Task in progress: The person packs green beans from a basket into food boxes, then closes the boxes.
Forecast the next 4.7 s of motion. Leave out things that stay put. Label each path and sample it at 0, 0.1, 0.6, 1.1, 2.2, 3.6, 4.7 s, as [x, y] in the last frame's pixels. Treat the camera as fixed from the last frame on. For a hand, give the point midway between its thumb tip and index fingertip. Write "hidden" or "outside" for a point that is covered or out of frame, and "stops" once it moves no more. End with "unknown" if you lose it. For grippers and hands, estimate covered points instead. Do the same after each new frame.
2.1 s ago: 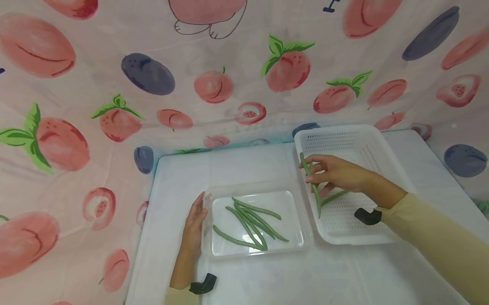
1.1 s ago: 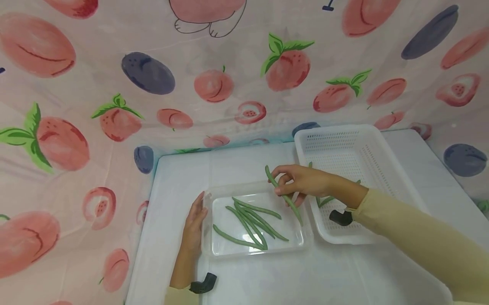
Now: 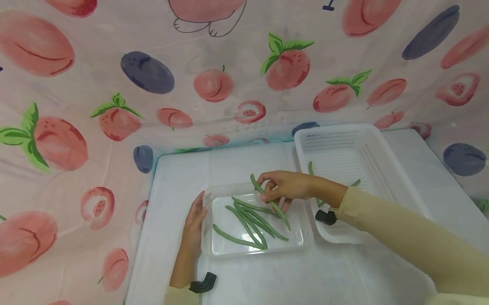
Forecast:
green bean: [271, 202] [270, 202] [261, 204] [258, 206] [244, 230] stops
right hand: [260, 195] [258, 196] [250, 198] [248, 200] [253, 190] [331, 170] [316, 179]

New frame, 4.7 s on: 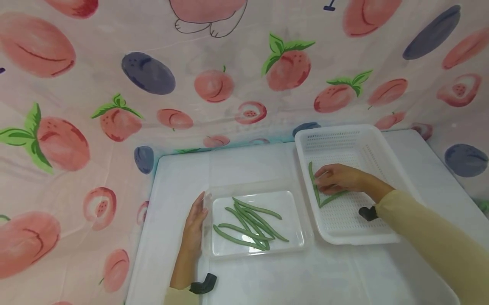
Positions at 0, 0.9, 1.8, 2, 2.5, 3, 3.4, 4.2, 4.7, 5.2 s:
green bean: [315, 184] [314, 184] [317, 182] [319, 180] [325, 174] [317, 176] [304, 178] [283, 191] [278, 195] [275, 198]
right hand: [317, 180] [315, 183] [318, 182] [319, 180] [320, 168] [312, 168] [299, 173] [278, 186] [272, 190] [269, 192]

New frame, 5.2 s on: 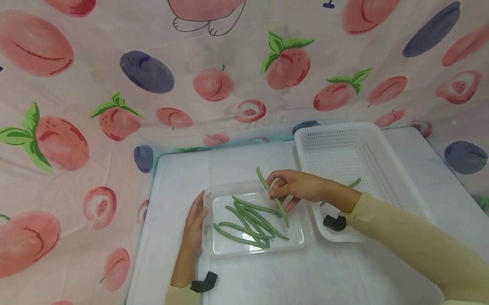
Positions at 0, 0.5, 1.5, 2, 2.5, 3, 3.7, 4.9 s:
green bean: [275, 197] [261, 214] stops
right hand: [269, 191] [269, 192] [290, 178] [320, 171] [330, 182] [327, 193] [328, 198] [328, 188]

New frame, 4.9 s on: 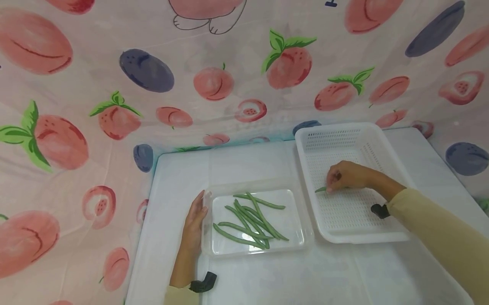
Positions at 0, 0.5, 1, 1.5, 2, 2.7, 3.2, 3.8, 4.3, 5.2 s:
green bean: [340, 186] [342, 182] [337, 183] [321, 181] [304, 183] [283, 187] [274, 193] [271, 197] [269, 199] [254, 214]
right hand: [328, 188] [328, 178] [321, 170] [309, 166] [295, 173] [275, 176] [266, 181] [263, 185] [262, 187] [268, 177]

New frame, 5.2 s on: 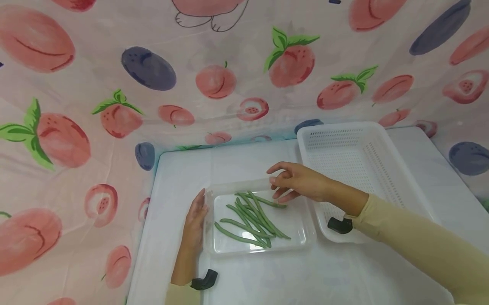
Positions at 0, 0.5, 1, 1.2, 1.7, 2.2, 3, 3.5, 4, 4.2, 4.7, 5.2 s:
left hand: [207, 197] [198, 181] [201, 155] [206, 150] [213, 147] [219, 151] [219, 149] [211, 144] [198, 136] [195, 136] [185, 140] [188, 146]
right hand: [270, 176] [279, 148] [275, 136] [274, 134] [271, 133] [267, 140] [265, 141] [265, 136] [270, 125] [276, 123] [291, 120] [293, 128]

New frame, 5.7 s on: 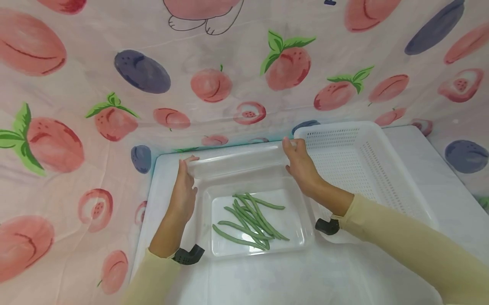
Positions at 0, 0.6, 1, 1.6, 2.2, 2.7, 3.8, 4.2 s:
clear plastic food box with hinged lid: [256, 219] [256, 219] [256, 220] [257, 219] [250, 209] [250, 208] stops
left hand: [194, 158] [198, 176] [201, 188] [207, 197] [206, 191] [208, 198] [212, 208] [217, 215]
right hand: [287, 141] [291, 158] [294, 166] [294, 173] [290, 170] [285, 176] [282, 182] [280, 193]

